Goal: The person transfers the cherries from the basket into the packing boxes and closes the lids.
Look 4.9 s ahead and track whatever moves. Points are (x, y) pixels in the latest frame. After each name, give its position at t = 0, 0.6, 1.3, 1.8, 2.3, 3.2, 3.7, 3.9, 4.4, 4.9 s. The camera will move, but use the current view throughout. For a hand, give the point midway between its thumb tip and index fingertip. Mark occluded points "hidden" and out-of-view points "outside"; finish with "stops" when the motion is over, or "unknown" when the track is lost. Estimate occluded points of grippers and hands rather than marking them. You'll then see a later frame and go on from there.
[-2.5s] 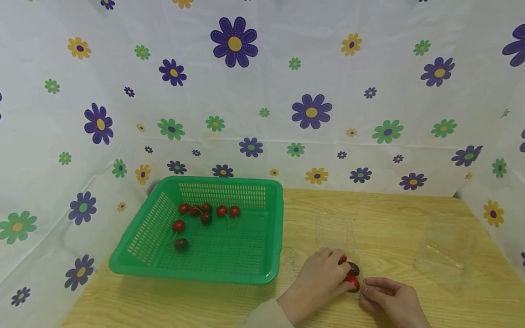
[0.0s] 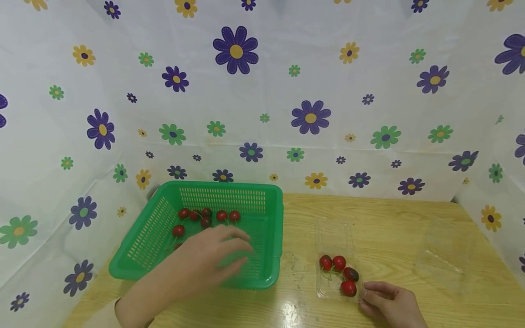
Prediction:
left hand: (242, 251) (230, 228) (200, 206) (192, 204) (191, 210) (193, 214) (192, 213) (193, 214) (195, 215) (199, 214)

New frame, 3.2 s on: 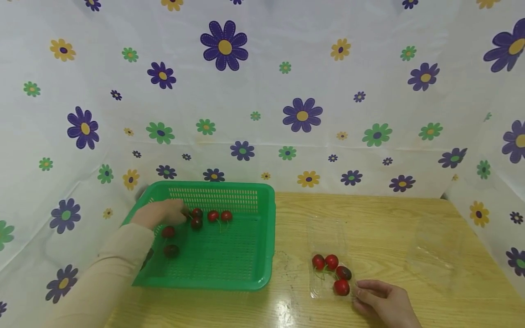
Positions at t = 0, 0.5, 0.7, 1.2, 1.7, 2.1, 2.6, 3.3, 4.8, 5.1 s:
pair of red cherries on joined stems: (197, 219) (199, 217) (198, 220) (197, 229) (198, 225) (200, 228) (200, 232) (207, 234) (219, 241) (224, 241)
left hand: (183, 215) (182, 214) (183, 215) (185, 216) (189, 215) (187, 217) (186, 222) (195, 221) (207, 230) (210, 230)

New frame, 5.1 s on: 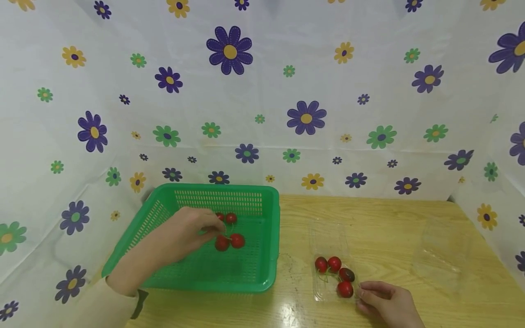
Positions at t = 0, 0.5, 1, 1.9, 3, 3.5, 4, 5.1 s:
pair of red cherries on joined stems: (230, 241) (246, 246) (258, 250) (286, 266) (323, 291) (333, 291) (336, 287) (337, 279)
left hand: (216, 231) (227, 235) (241, 239) (269, 252) (299, 276) (309, 278) (314, 278) (332, 292)

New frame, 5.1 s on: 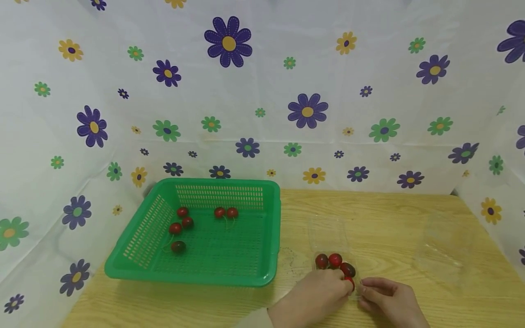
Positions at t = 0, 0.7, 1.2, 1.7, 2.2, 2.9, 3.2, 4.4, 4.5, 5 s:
clear plastic clamshell box: (334, 261) (334, 261) (334, 261) (339, 262) (344, 263) stops
pair of red cherries on joined stems: (338, 273) (336, 272) (334, 272) (339, 282) stops
pair of red cherries on joined stems: (328, 261) (328, 261) (328, 261) (333, 262) (338, 263) stops
pair of cherries, one dark and one red: (348, 277) (348, 277) (348, 277) (352, 279) (357, 281) stops
left hand: (333, 286) (330, 281) (334, 287) (326, 281) (315, 285) stops
right hand: (346, 277) (346, 277) (346, 277) (351, 279) (355, 281) (355, 282) (360, 268) (344, 222) (344, 222) (347, 215)

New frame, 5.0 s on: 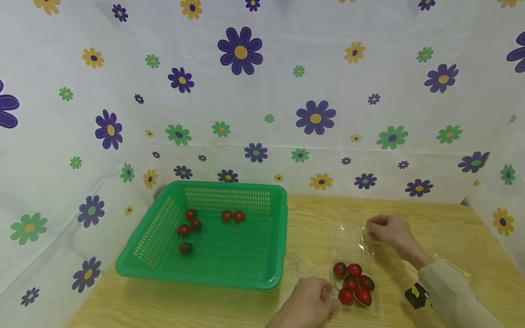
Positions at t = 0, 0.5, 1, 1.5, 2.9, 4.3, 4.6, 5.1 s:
right hand: (354, 221) (359, 213) (363, 215) (364, 226) (362, 263) (361, 281) (363, 278) (365, 284)

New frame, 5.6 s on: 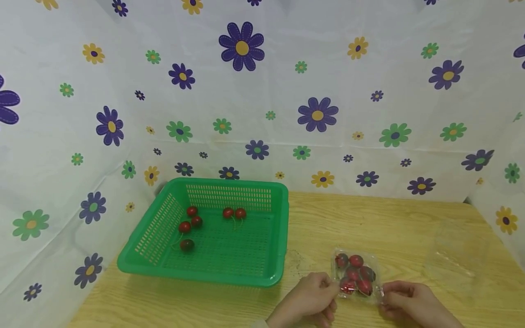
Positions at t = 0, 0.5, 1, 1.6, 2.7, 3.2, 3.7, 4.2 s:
clear plastic clamshell box: (356, 275) (356, 275) (356, 274) (356, 275) (356, 274) (354, 273) (354, 265) (360, 236)
pair of red cherries on joined stems: (350, 281) (350, 281) (350, 281) (350, 281) (350, 281) (349, 279) (349, 270) (355, 239)
pair of red cherries on joined stems: (349, 261) (349, 261) (349, 261) (349, 261) (349, 261) (348, 259) (350, 252) (356, 226)
pair of cherries, one dark and one red: (366, 281) (366, 281) (366, 281) (366, 281) (366, 281) (365, 279) (365, 271) (369, 241)
left hand: (326, 286) (326, 286) (325, 288) (325, 288) (325, 285) (321, 285) (326, 301) (334, 307)
right hand: (364, 285) (365, 285) (365, 285) (366, 288) (368, 278) (350, 279) (347, 272) (352, 241)

